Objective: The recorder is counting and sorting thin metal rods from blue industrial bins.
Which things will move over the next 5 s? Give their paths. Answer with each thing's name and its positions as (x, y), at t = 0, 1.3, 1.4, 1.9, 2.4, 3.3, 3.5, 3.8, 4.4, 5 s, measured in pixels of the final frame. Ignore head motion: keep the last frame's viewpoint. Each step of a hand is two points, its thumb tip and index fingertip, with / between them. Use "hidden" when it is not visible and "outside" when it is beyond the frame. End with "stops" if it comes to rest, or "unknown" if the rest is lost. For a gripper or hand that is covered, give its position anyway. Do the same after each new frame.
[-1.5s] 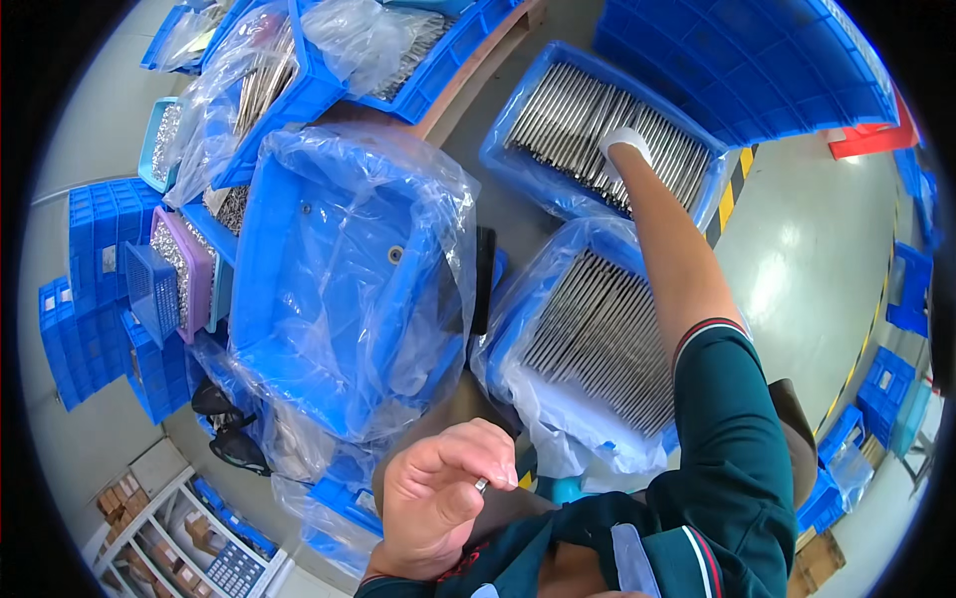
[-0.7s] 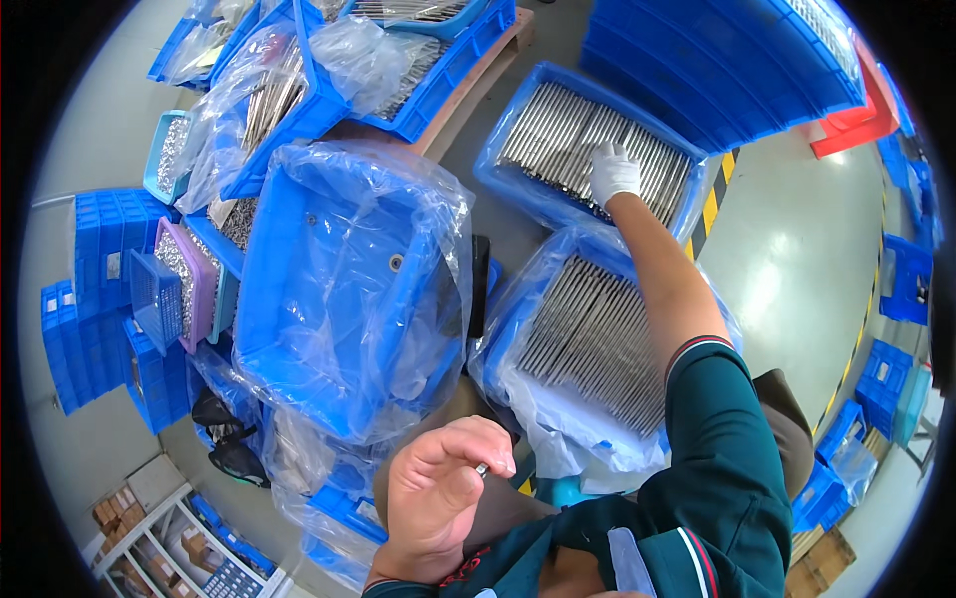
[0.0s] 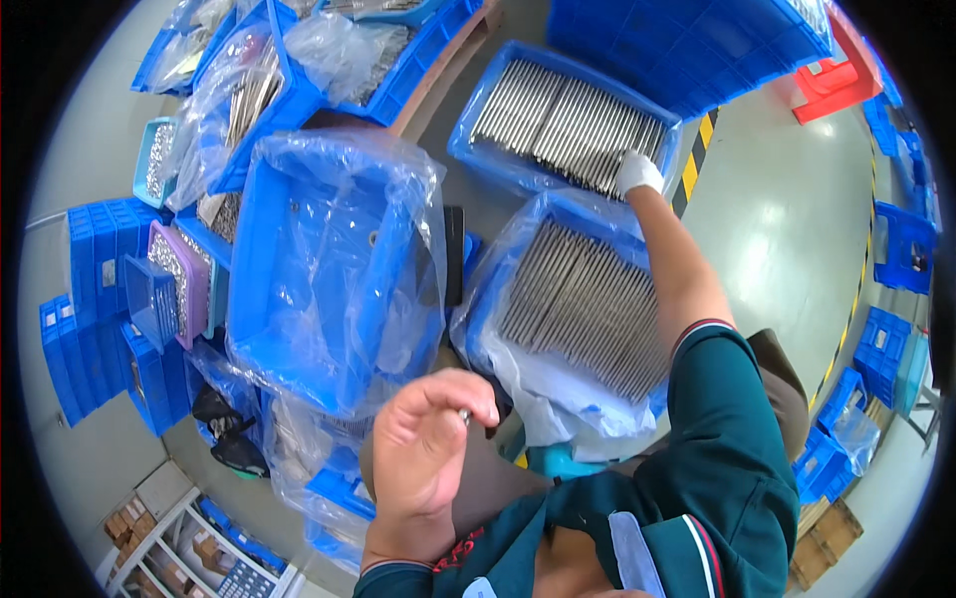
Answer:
small metal nut: (465, 416) hidden hidden hidden hidden hidden hidden (528, 322) hidden hidden
bunch of thin metal rods: hidden hidden hidden (575, 259) (615, 311) (739, 407) (743, 509) (696, 437) (640, 421) (663, 397)
left hand: (452, 422)/(475, 412) (388, 385)/(412, 373) (370, 381)/(391, 368) (366, 375)/(392, 367) (403, 347)/(430, 337) (549, 288)/(579, 302) (513, 290)/(538, 309) (518, 323)/(532, 314) (571, 422)/(569, 407) (424, 371)/(421, 409)
right hand: (629, 166)/(631, 164) (546, 269)/(559, 267) (538, 273)/(556, 269) (582, 275)/(591, 271) (606, 287)/(606, 297) (646, 448)/(642, 443) (682, 554)/(663, 515) (683, 479)/(654, 466) (648, 452)/(619, 445) (660, 432)/(649, 423)

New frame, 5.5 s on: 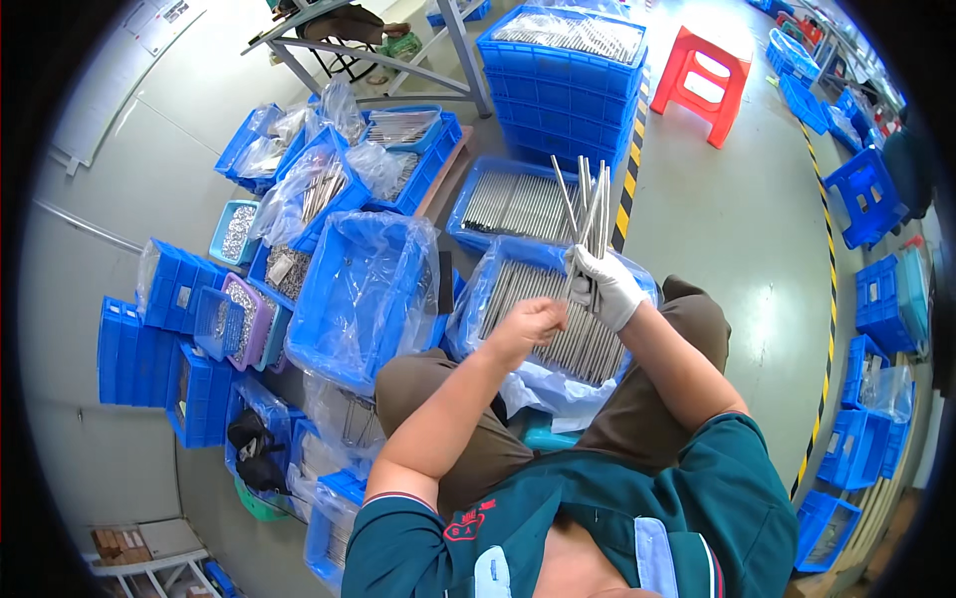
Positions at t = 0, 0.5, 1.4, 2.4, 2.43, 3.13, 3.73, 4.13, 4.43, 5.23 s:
bunch of thin metal rods: (589, 235) (575, 245) (545, 284) (551, 266) (551, 264) (551, 270) (540, 292) (542, 290) (539, 292) (543, 284)
left hand: (563, 304)/(561, 323) (587, 325)/(577, 342) (436, 248)/(471, 246) (474, 255)/(483, 256) (472, 255)/(481, 255) (459, 252)/(463, 253) (471, 261)/(472, 255) (481, 275)/(479, 273) (470, 265)/(470, 261) (481, 266)/(481, 270)
right hand: (579, 249)/(573, 258) (566, 270)/(566, 267) (553, 310)/(555, 309) (556, 295)/(557, 296) (556, 295)/(558, 295) (558, 301)/(561, 302) (554, 317)/(556, 317) (557, 308)/(565, 310) (556, 309)/(567, 305) (558, 304)/(574, 300)

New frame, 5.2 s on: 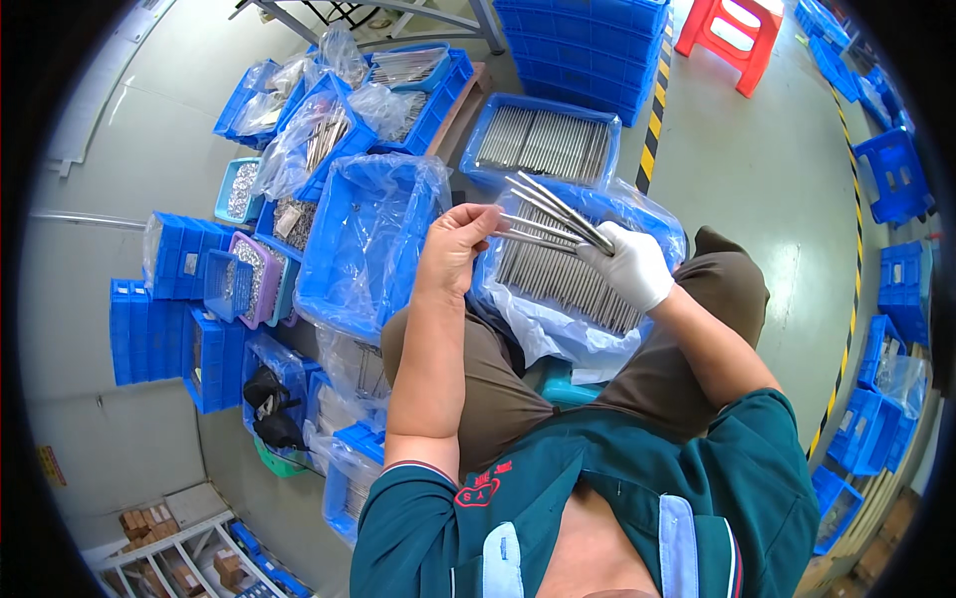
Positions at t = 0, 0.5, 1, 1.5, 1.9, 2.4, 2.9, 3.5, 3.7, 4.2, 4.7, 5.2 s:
bunch of thin metal rods: (565, 229) (564, 246) (557, 264) (553, 268) (550, 273) (549, 271) (548, 279) (547, 273) (547, 270) (548, 269) (553, 217) (532, 150)
left hand: (496, 209)/(497, 213) (467, 194)/(471, 198) (487, 210)/(489, 211) (491, 227)/(491, 225) (490, 225)/(488, 217) (498, 231)/(496, 228) (488, 227)/(486, 222) (489, 229)/(488, 225) (491, 229)/(496, 225) (455, 199)/(461, 201) (437, 186)/(453, 190) (410, 204)/(432, 203)
right hand: (582, 251)/(599, 247) (580, 263)/(584, 262) (569, 280)/(573, 289) (567, 288)/(571, 290) (566, 293)/(576, 294) (567, 292)/(578, 287) (566, 299)/(575, 289) (567, 295)/(582, 283) (569, 293)/(583, 282) (565, 287)/(580, 282) (551, 236)/(540, 235) (526, 156)/(519, 160)

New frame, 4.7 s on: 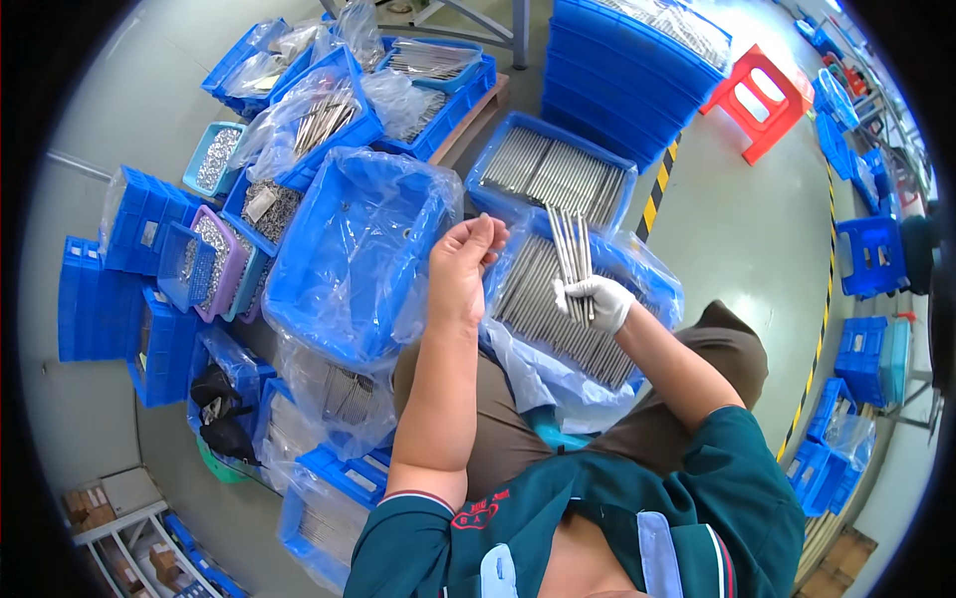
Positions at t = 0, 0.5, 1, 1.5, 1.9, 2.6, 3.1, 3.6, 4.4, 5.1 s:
bunch of thin metal rods: (575, 266) (546, 180) (537, 172) (537, 168) hidden hidden hidden hidden hidden hidden
left hand: (483, 218)/(497, 226) (454, 235)/(474, 238) (444, 218)/(467, 235) (438, 223)/(463, 238) (441, 223)/(467, 240) (446, 224)/(473, 241) (450, 237)/(474, 241) (454, 238)/(474, 238) (453, 220)/(478, 233) (456, 232)/(477, 234)
right hand: (569, 285)/(557, 281) (538, 185)/(529, 188) (529, 172)/(524, 175) (549, 174)/(556, 179) (507, 180)/(506, 164) (537, 168)/(549, 149) (525, 183)/(529, 159) (514, 192)/(507, 167) (504, 183)/(499, 161) (583, 176)/(588, 165)

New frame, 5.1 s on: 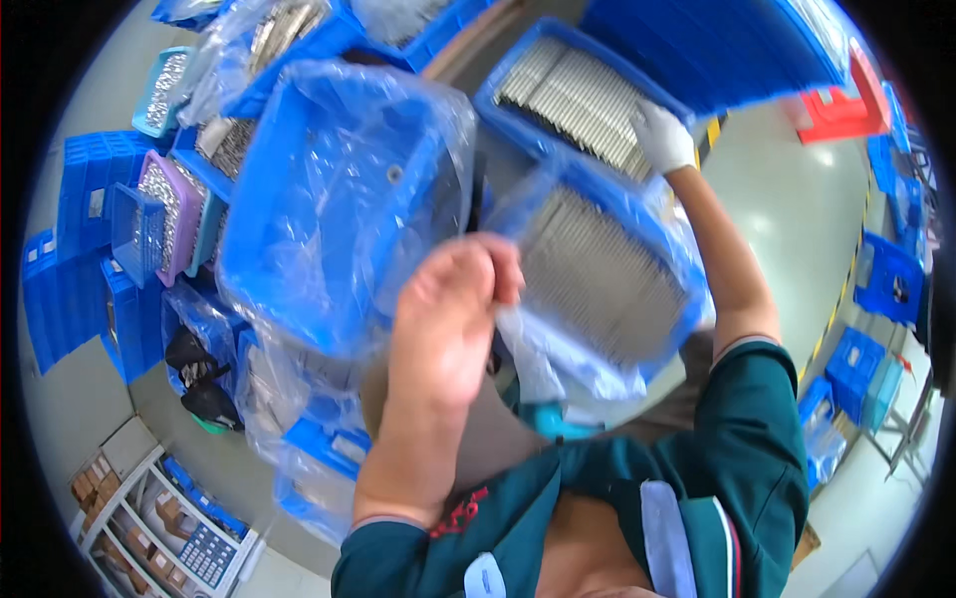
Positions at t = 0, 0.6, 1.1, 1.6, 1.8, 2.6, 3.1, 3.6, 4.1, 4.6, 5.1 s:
bunch of thin metal rods: hidden hidden hidden hidden hidden hidden hidden (643, 291) (659, 313) (670, 322) (729, 370)
left hand: (472, 262)/(505, 253) (453, 206)/(477, 199) (455, 214)/(480, 206) (445, 205)/(473, 197) (431, 228)/(461, 228) (455, 203)/(473, 198) (450, 252)/(481, 243) (486, 209)/(499, 204) (523, 198)/(538, 198) (529, 242)/(549, 263) (616, 332)/(644, 356)
right hand: (630, 117)/(637, 104) (615, 292)/(625, 292) (609, 291)/(618, 292) (631, 310)/(634, 314) (639, 313)/(645, 314) (634, 298)/(654, 308) (624, 301)/(642, 304) (630, 295)/(639, 299) (652, 296)/(652, 305) (675, 308)/(669, 301) (655, 433)/(649, 421)

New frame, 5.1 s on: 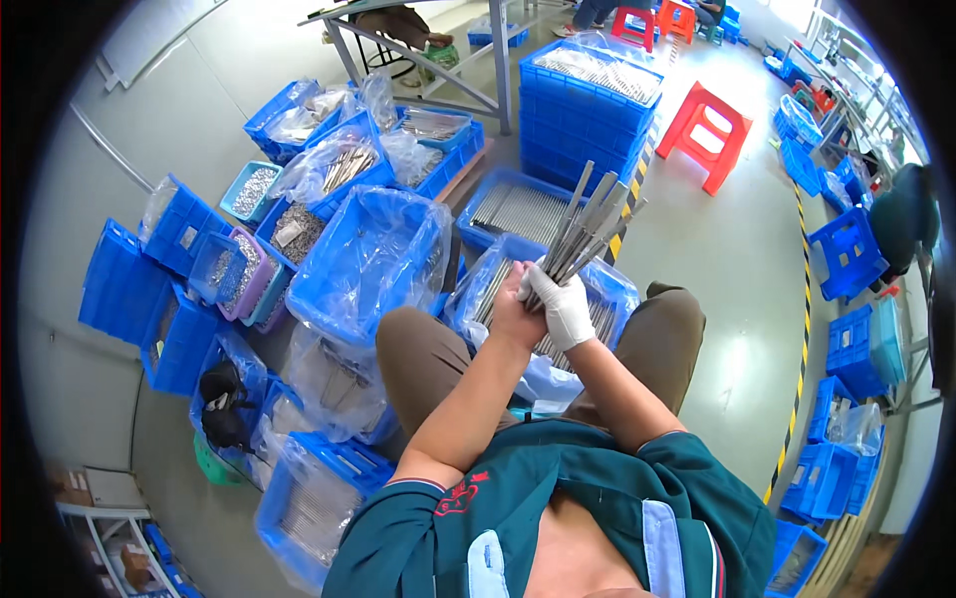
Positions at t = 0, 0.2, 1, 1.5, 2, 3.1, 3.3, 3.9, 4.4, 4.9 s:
bunch of thin metal rods: (575, 242) (571, 243) (546, 256) (529, 262) (527, 260) (597, 229) (598, 229) (591, 257) (559, 280) (562, 322)
left hand: (515, 261)/(532, 265) (508, 274)/(522, 281) (468, 290)/(472, 283) (525, 259)/(519, 248) (530, 248)/(530, 256) (538, 231)/(539, 246) (551, 255)/(566, 274) (528, 266)/(568, 262) (529, 294)/(549, 290) (531, 317)/(532, 332)
right hand: (532, 270)/(533, 275) (548, 275)/(547, 291) (556, 275)/(542, 289) (536, 292)/(534, 275) (541, 287)/(547, 269) (582, 236)/(568, 247) (580, 227)/(573, 236) (553, 269)/(559, 268) (530, 284)/(539, 264) (591, 254)/(582, 251)

